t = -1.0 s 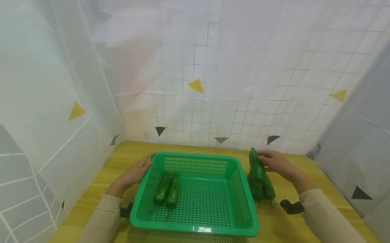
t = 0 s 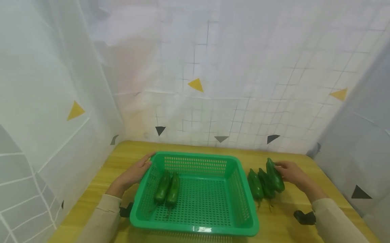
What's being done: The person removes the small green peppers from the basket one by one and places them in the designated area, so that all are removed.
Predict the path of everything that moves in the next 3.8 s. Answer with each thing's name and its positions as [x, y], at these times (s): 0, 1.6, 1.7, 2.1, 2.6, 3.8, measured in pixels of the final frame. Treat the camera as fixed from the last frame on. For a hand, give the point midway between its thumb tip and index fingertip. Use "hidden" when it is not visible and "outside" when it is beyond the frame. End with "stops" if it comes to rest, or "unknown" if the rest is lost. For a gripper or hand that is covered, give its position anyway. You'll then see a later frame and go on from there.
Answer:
small green pepper: [275, 176] hidden [277, 187] stops

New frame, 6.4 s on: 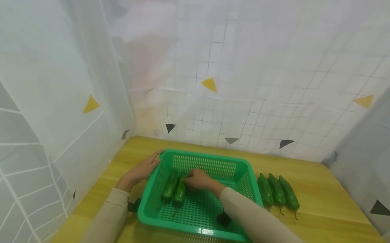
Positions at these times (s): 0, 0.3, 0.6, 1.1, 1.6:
small green pepper: [180, 190] [182, 189] [181, 188] [181, 189] [187, 183]
right hand: [189, 183] [189, 181] [188, 181] [188, 179] [191, 173]

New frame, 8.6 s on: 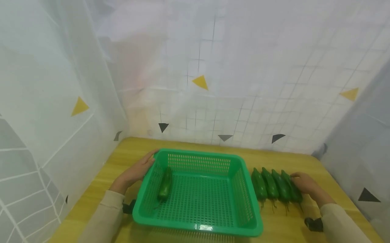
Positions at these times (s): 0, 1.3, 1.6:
right hand: [295, 176] [252, 145] unknown

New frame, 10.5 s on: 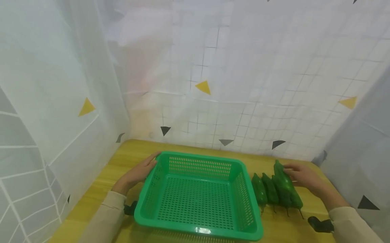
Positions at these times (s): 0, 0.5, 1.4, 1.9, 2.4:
small green pepper: [283, 178] [294, 185] hidden hidden hidden
right hand: [288, 169] [297, 175] unknown

